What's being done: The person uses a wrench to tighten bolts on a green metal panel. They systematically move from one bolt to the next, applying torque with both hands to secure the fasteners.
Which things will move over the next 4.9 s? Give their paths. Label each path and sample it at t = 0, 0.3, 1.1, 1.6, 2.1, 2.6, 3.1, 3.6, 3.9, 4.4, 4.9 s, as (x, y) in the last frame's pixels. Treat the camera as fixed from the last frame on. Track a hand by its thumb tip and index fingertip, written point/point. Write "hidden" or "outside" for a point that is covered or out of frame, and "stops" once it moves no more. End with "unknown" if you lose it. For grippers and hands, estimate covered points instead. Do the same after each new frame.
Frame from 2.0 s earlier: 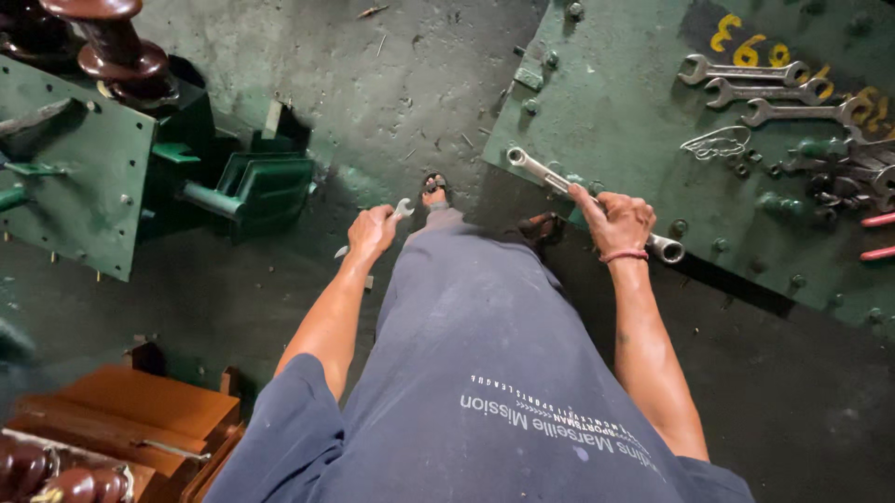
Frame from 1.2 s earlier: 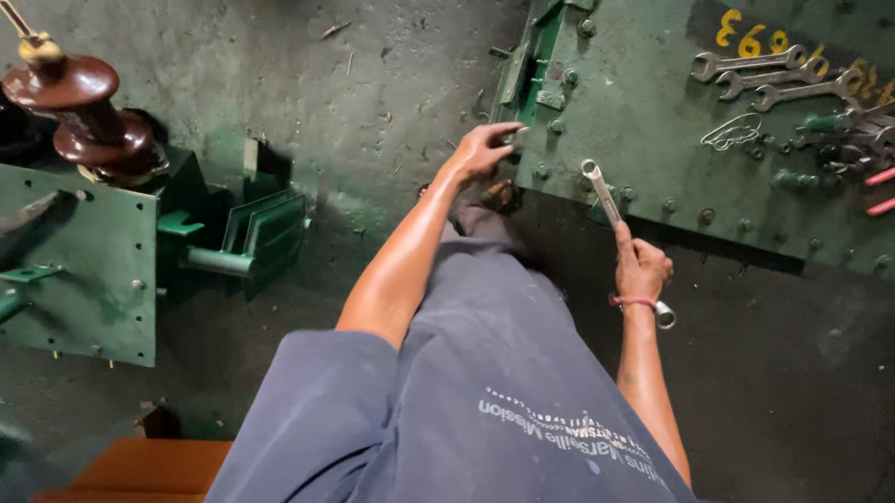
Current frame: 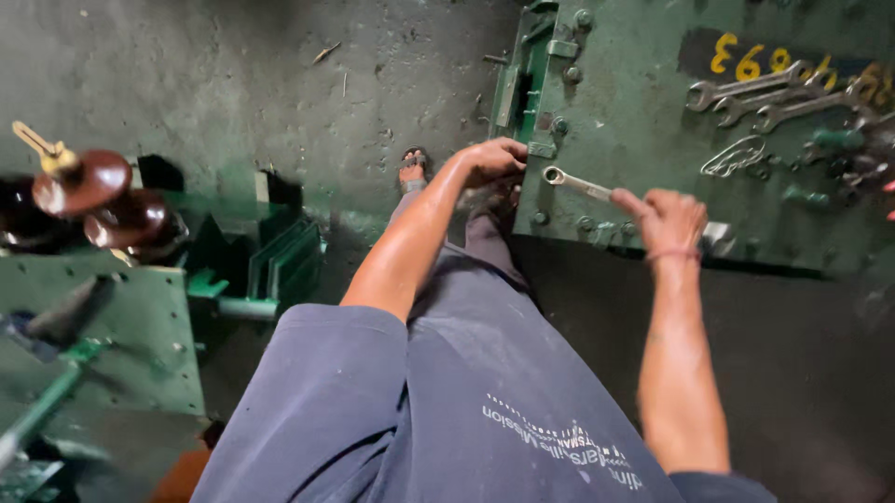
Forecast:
long silver double-ended ring wrench: (633, 204) (562, 262) (563, 262) (630, 190) (624, 209) (569, 260) (629, 166) (635, 166) (643, 160) (609, 226) (567, 258)
left hand: (530, 177)/(545, 172) (526, 186)/(544, 177) (557, 180)/(533, 146) (552, 181)/(532, 137) (547, 168)/(523, 125) (548, 179)/(533, 140) (533, 173)/(513, 128) (532, 172)/(504, 124) (552, 166)/(523, 112) (557, 153)/(537, 97) (539, 170)/(534, 142)
right hand: (610, 201)/(639, 221) (562, 253)/(557, 285) (560, 256)/(554, 290) (602, 194)/(646, 206) (605, 195)/(638, 222) (564, 244)/(567, 270) (600, 174)/(648, 169) (612, 189)/(650, 168) (615, 185)/(660, 170) (585, 224)/(606, 241) (561, 254)/(566, 279)

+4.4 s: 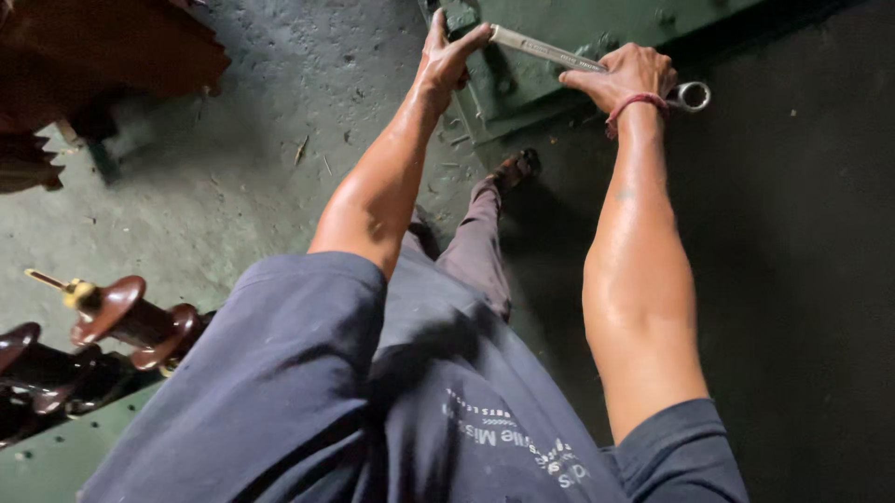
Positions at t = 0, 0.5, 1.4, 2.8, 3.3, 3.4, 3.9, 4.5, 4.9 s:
long silver double-ended ring wrench: (590, 64) (562, 115) (572, 11) (569, 24) (508, 71) (492, 81) (562, 13) (495, 85) (557, 19)
left hand: (487, 33)/(443, 11) (479, 57)/(465, 48) (451, 40)/(462, 43) (469, 1)/(472, 18) outside/(454, 1) outside (460, 0)/(447, 6) outside (455, 6)/outside
right hand: (564, 81)/(600, 85) (550, 110)/(579, 142) (546, 5)/(589, 23) (527, 31)/(573, 34) (487, 35)/(513, 89) (495, 63)/(497, 123) (523, 2)/(581, 27) (482, 40)/(521, 78) (530, 18)/(580, 45)

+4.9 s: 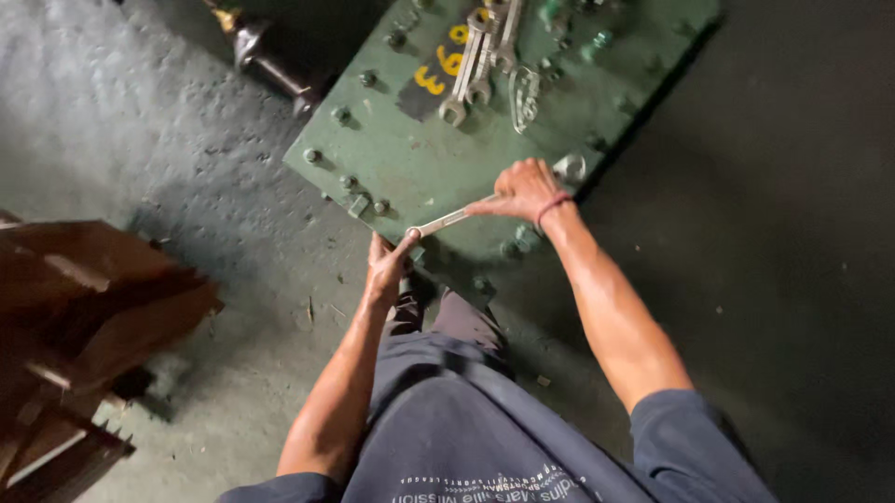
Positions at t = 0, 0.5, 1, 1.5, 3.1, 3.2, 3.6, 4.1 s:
long silver double-ended ring wrench: (491, 203) (498, 191) (495, 189) (490, 260) (462, 179) (467, 186) (491, 217) (465, 192)
left hand: (412, 233)/(400, 219) (417, 232)/(398, 229) (409, 224)/(392, 213) (406, 227)/(394, 216) (397, 230)/(387, 225) (396, 229)/(386, 224) (410, 253)/(401, 240) (385, 232)/(391, 217)
right hand: (472, 217)/(516, 208) (487, 221)/(523, 201) (479, 208)/(512, 189) (474, 269)/(508, 274) (445, 190)/(472, 165) unknown

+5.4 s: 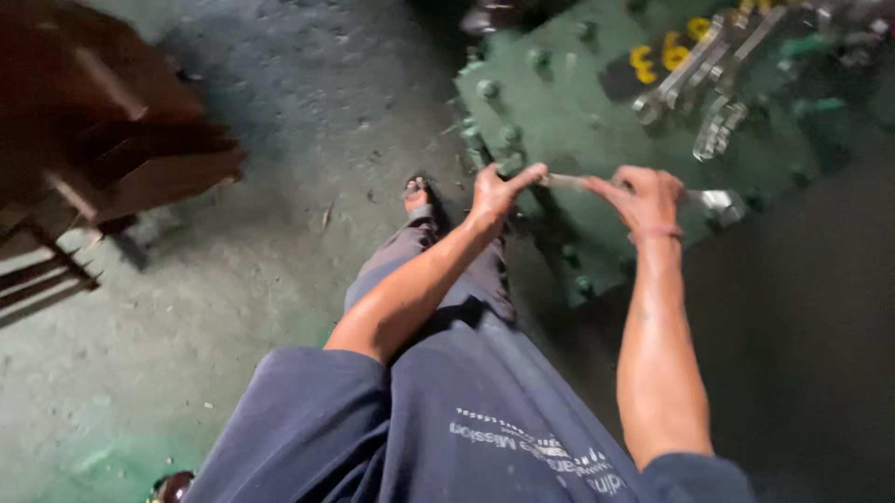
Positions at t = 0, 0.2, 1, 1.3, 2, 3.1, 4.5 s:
long silver double-ended ring wrench: (628, 191) (573, 243) (602, 223) (617, 202) (611, 207) (696, 146) (627, 126)
left hand: (541, 168)/(533, 169) (542, 165)/(530, 165) (536, 167)/(521, 171) (534, 168)/(522, 174) (534, 166)/(522, 168) (516, 174)/(508, 172) (535, 174)/(508, 156)
right hand: (577, 191)/(605, 210) (558, 201)/(571, 229) (560, 197)/(581, 224) (559, 198)/(587, 217) (558, 189)/(584, 213) (667, 125)/(684, 149) (582, 161)/(624, 139)

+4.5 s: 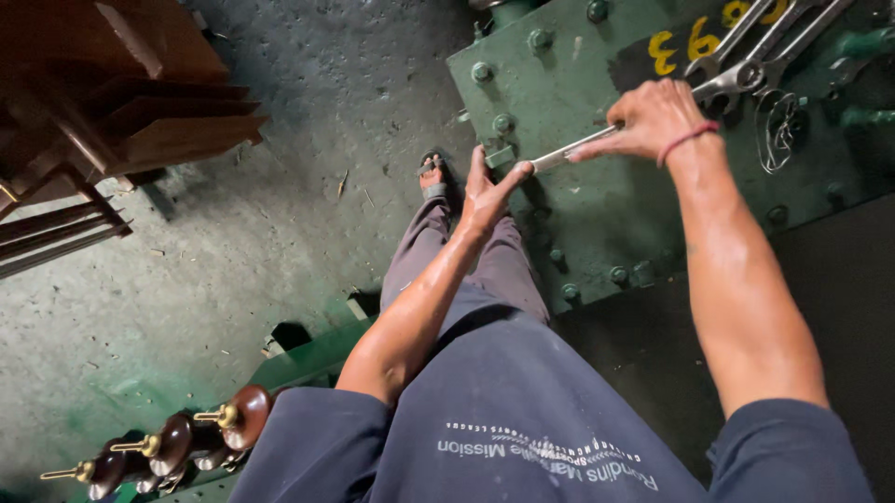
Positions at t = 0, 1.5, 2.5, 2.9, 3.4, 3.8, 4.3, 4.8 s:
long silver double-ended ring wrench: (635, 123) (623, 105) (549, 239) (561, 241) (566, 239) (586, 236) (576, 239) (608, 177)
left hand: (527, 168)/(504, 146) (524, 168)/(489, 136) (487, 166)/(466, 144) (472, 188)/(480, 167) (474, 143)/(489, 133) (474, 141)/(486, 128) (479, 141)/(491, 136) (482, 148)/(492, 142)
right hand: (580, 158)/(632, 137) (595, 133)/(651, 98) (528, 248)/(562, 257) (548, 238)/(576, 266) (559, 232)/(576, 262) (570, 223)/(597, 254) (569, 229)/(588, 258) (581, 176)/(625, 190)

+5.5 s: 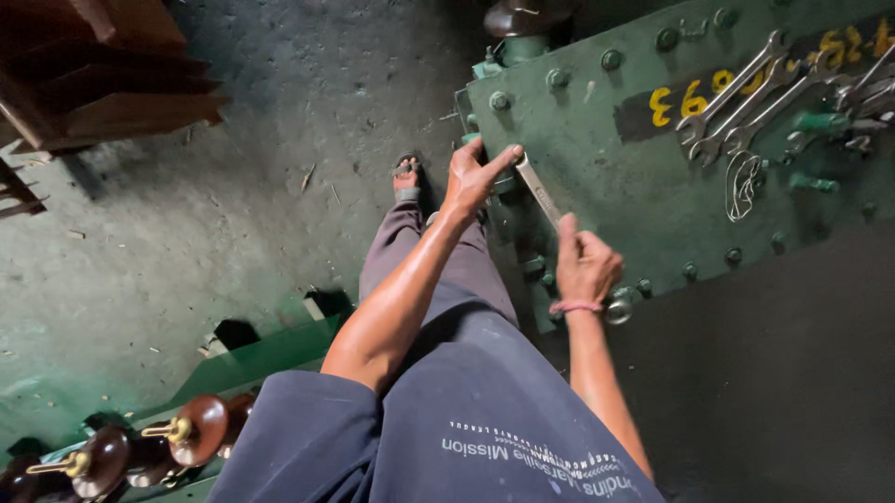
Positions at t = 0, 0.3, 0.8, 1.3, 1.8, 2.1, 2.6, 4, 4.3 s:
long silver double-ended ring wrench: (566, 232) (619, 100) (615, 168) (604, 196) (606, 65) (611, 62) (586, 158) hidden (597, 86)
small silver open-ended wrench: hidden hidden hidden hidden (469, 188) (462, 187) (450, 176) (443, 180) (448, 190)
left hand: (516, 150)/(509, 145) (519, 149)/(510, 149) (517, 147)/(508, 150) (513, 158)/(508, 141) (522, 150)/(508, 135) (514, 139)/(487, 118) (489, 142)/(469, 128) (483, 134)/(469, 129) (492, 160)/(486, 152)
right hand: (572, 207)/(588, 236) (592, 119)/(639, 105) (582, 167)/(635, 183) (573, 188)/(606, 203) (578, 112)/(625, 69) (583, 100)/(640, 64) (578, 155)/(606, 157) (569, 98)/(631, 75) (566, 107)/(618, 93)

